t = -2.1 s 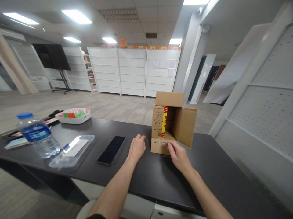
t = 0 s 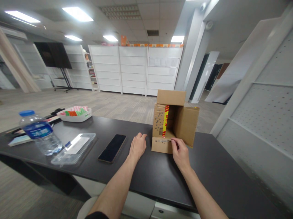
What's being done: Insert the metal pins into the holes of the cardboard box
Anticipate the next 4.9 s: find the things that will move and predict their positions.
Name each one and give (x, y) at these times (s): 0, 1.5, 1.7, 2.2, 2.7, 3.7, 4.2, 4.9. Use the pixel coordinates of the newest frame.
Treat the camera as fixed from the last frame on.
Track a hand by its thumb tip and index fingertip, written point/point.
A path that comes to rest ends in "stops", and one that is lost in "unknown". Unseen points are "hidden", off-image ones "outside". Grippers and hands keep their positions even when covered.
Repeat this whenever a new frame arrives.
thin dark metal pin: hidden hidden hidden hidden hidden hidden (157, 141) (155, 151)
right hand: (173, 141)/(170, 141) (172, 143)/(169, 142) (171, 144)/(167, 143) (163, 150)/(159, 151) (162, 145)/(159, 145) (160, 142)/(159, 142) (160, 141)/(159, 142) (159, 153)/(156, 155)

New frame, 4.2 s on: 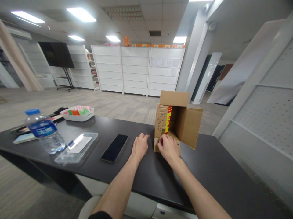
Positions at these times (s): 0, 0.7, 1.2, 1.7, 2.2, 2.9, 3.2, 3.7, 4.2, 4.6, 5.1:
thin dark metal pin: (159, 142) (157, 152) (155, 157) stops
right hand: (162, 142)/(161, 143) (161, 154)/(158, 156) (158, 163)/(154, 165) (158, 164)/(154, 166) (157, 164)/(153, 166) (157, 163)/(153, 165) (156, 161)/(153, 163) (164, 146)/(162, 144) stops

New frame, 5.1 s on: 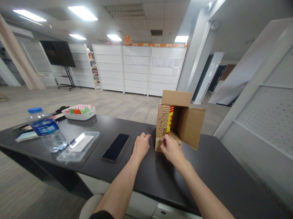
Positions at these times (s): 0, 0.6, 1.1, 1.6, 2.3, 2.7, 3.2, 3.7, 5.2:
thin dark metal pin: (162, 142) (159, 155) (157, 157) (157, 157) hidden hidden hidden hidden (157, 159)
right hand: (165, 144)/(163, 144) (163, 160)/(161, 161) (162, 164)/(158, 166) (162, 164)/(157, 165) (159, 164)/(155, 163) (158, 164)/(154, 165) (159, 163)/(155, 165) (160, 159)/(157, 160) (167, 143)/(165, 143)

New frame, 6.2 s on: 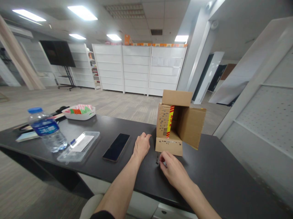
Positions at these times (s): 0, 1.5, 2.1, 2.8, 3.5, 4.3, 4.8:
right hand: (163, 161)/(161, 164) (160, 164)/(156, 162) (159, 162)/(156, 162) (168, 146)/(166, 143) (168, 145)/(166, 143) (168, 143)/(167, 143) (168, 147)/(167, 147)

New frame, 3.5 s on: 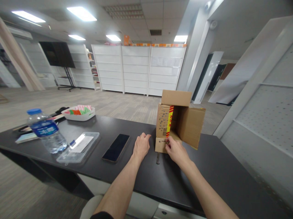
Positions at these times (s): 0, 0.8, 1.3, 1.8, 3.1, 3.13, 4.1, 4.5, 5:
thin dark metal pin: (167, 142) (166, 142) (166, 144) (161, 159) stops
right hand: (168, 145)/(166, 143) (168, 143)/(167, 143) (167, 147)/(167, 148) (165, 164)/(164, 168) (162, 164)/(160, 166) (162, 165)/(160, 166) (169, 148)/(167, 143) stops

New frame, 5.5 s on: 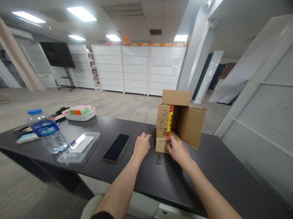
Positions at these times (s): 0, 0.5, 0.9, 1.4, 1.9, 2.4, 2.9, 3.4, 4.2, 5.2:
thin dark metal pin: (168, 142) (168, 142) (168, 141) (166, 141) (162, 156) (162, 157) stops
right hand: (170, 144)/(169, 143) (170, 143)/(169, 142) (170, 142)/(169, 142) (168, 144)/(167, 144) (165, 162)/(164, 165) (164, 165)/(162, 167) (165, 165)/(162, 167) (165, 165)/(162, 167) (172, 146)/(170, 146) (171, 144)/(170, 143)

